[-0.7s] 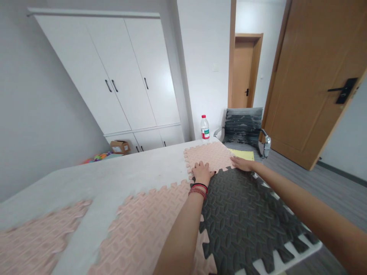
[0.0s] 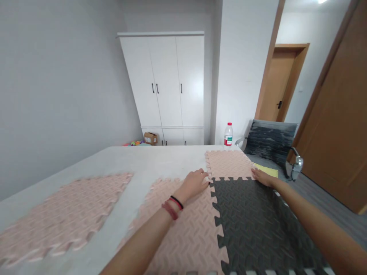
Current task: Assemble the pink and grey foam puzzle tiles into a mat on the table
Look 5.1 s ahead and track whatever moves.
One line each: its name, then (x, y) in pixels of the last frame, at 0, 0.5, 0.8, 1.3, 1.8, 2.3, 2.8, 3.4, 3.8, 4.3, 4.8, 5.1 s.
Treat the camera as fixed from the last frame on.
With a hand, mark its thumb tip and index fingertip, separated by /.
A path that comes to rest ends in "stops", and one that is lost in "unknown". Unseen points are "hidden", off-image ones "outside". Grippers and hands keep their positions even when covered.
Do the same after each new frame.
pink foam puzzle tile: (69, 210) (69, 210) (117, 181) (169, 150) (188, 166) (186, 165) (186, 163) stops
left hand: (207, 182)/(207, 177) (94, 231)/(82, 240) unknown
right hand: (254, 175)/(253, 169) (252, 176)/(252, 169) (254, 176)/(254, 170) (253, 175)/(253, 169) (253, 173)/(251, 168) (208, 178)/(207, 172) (207, 174)/(206, 168) (207, 175)/(205, 170) (207, 175)/(205, 169) (209, 176)/(208, 169) (198, 179)/(195, 171) (200, 177)/(196, 171)

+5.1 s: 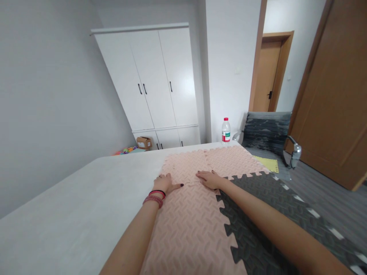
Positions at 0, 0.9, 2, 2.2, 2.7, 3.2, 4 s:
left hand: (182, 185)/(169, 178) (178, 182)/(169, 175) (205, 158)/(205, 154) (206, 158)/(205, 154) (207, 155)/(205, 151) (206, 157)/(204, 154) (210, 162)/(206, 156)
right hand: (202, 182)/(196, 175) (244, 161)/(243, 157) (252, 164)/(249, 159) (252, 164)/(250, 160) (253, 164)/(250, 156) stops

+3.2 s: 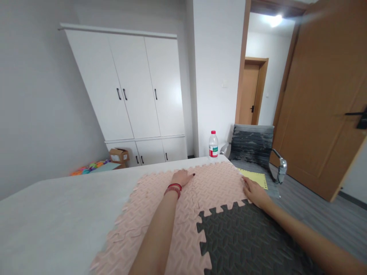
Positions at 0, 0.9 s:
left hand: (191, 178)/(189, 173) (196, 187)/(191, 177)

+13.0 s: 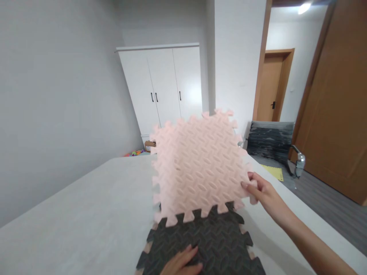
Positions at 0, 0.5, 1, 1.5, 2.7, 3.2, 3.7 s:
pink foam puzzle tile: (198, 166) (206, 229) (202, 223) (201, 219) hidden hidden (172, 183)
dark grey foam puzzle tile: (206, 244) (206, 244) (206, 244) (246, 215) hidden (136, 202) (136, 202)
right hand: (243, 182)/(241, 182) (257, 245)/(245, 239) (274, 252)/(268, 239) (357, 258)/(354, 244) unknown

